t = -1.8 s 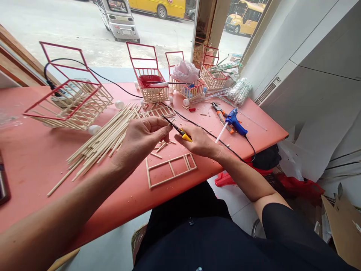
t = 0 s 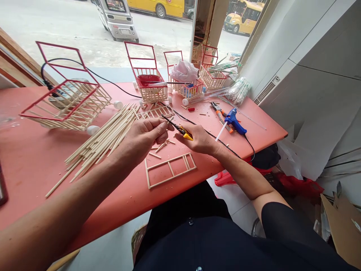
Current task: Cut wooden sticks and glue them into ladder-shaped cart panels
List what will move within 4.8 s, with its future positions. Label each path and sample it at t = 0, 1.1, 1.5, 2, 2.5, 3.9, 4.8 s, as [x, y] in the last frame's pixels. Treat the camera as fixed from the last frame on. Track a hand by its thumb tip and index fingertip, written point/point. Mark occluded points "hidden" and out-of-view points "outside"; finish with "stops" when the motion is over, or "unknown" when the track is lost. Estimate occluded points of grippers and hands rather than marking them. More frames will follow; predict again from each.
yellow-handled wire stripper: [178, 129] [177, 128] [179, 126] [181, 127] [180, 126] [183, 121] [187, 121]
left hand: [178, 124]/[172, 131] [171, 125]/[170, 133] [168, 124]/[171, 131] [170, 126]/[169, 135] [167, 126]/[170, 131] [169, 123]/[169, 127] [167, 117]/[161, 122]
right hand: [169, 136]/[184, 137] [167, 134]/[178, 138] [167, 132]/[178, 135] [170, 135]/[178, 141] [171, 132]/[175, 142] [174, 130]/[188, 129] [185, 111]/[175, 133]

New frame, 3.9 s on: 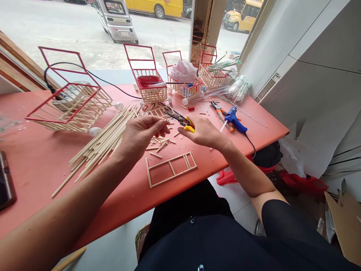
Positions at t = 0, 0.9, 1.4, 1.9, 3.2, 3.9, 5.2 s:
yellow-handled wire stripper: [183, 121] [186, 121] [181, 123] [183, 122] [184, 119] [183, 122] [195, 108]
short wooden stick: [166, 120] [165, 119] hidden hidden [173, 168] [171, 165] [171, 165]
left hand: [169, 123]/[169, 127] [166, 118]/[161, 122] [176, 110]/[176, 114] [165, 111]/[165, 111] [160, 169]/[169, 172] [160, 173]/[166, 177] [135, 160]/[139, 162]
right hand: [174, 130]/[188, 129] [185, 111]/[175, 133] [178, 120]/[171, 140] [181, 114]/[170, 135] [180, 111]/[173, 132] [179, 111]/[175, 134] [197, 95]/[185, 114]

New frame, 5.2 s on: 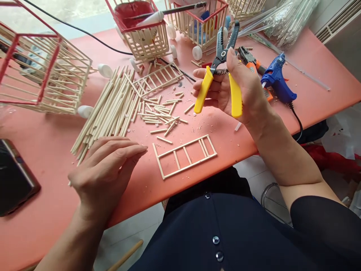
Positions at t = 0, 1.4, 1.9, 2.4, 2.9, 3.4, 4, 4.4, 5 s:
yellow-handled wire stripper: [221, 62] [213, 72] [211, 74] [211, 75] [209, 75] [213, 74] [215, 70] stops
right hand: [226, 30]/[203, 76] [216, 53]/[195, 82] [218, 58]/[194, 89] [216, 61]/[194, 89] [212, 57]/[209, 94] [215, 48]/[195, 84] [212, 50]/[189, 76] [214, 47]/[193, 89] [214, 47]/[196, 90]

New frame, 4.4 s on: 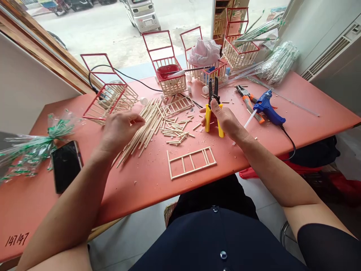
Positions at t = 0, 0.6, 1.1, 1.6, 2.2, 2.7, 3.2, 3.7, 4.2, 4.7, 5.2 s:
yellow-handled wire stripper: [214, 101] [214, 101] [214, 102] [208, 108] [211, 104] [207, 108] [209, 107] [206, 104] [138, 98] [179, 85] [206, 92]
medium wooden stick: hidden hidden [128, 157] [152, 133] [190, 136] [190, 136] [190, 136] [190, 136] hidden hidden hidden
thin wooden stick: hidden hidden hidden hidden hidden hidden hidden [139, 122] [106, 103] [152, 142] [189, 173]
left hand: [143, 122]/[144, 124] [144, 134]/[143, 136] [132, 143]/[131, 148] [155, 143]/[151, 136] [178, 128]/[177, 131] [154, 117]/[155, 118] [152, 121]/[150, 121] [142, 125]/[138, 129] [111, 115]/[109, 108] [172, 143]/[167, 143] [179, 160]/[182, 169]
right hand: [210, 91]/[199, 113] [211, 91]/[201, 114] [210, 92]/[201, 114] [196, 113]/[199, 123] [201, 111]/[194, 118] [198, 114]/[192, 119] [199, 113]/[193, 120] [194, 110]/[191, 119] [121, 107]/[138, 114] [163, 95]/[169, 104] [191, 95]/[193, 108]

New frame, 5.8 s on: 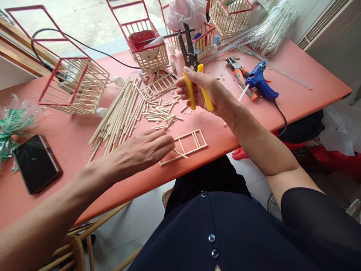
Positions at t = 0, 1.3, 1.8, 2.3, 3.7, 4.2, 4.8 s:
yellow-handled wire stripper: [192, 63] [178, 92] [178, 98] [175, 100] [183, 86] [179, 94] [204, 102]
short wooden stick: [182, 147] [178, 116] [183, 122] [182, 121] [181, 111] [178, 107] [175, 102]
thin wooden stick: [179, 154] [175, 109] [181, 118] [180, 117] [178, 102] [173, 100] [171, 93]
left hand: [170, 148]/[171, 153] [189, 117]/[176, 110] [189, 126]/[185, 122] [188, 125]/[184, 124] [182, 112]/[175, 110] stops
right hand: [175, 59]/[178, 86] [169, 104]/[179, 104] [176, 108]/[178, 107] [175, 109]/[179, 108] [166, 102]/[183, 104] [166, 105]/[179, 104] [191, 114]/[205, 118]

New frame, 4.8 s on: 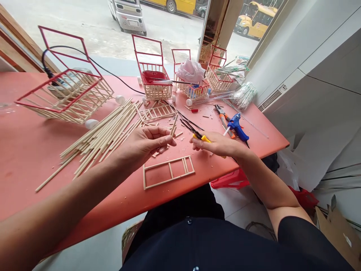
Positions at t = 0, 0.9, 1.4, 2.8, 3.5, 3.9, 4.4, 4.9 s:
yellow-handled wire stripper: [197, 135] [186, 136] [185, 135] stops
right hand: [186, 144]/[194, 147] [178, 144]/[187, 146] [174, 143]/[190, 146] [174, 141]/[192, 144] [177, 141]/[193, 144] [173, 145]/[185, 147] [173, 146]/[182, 148] [172, 143]/[178, 145]

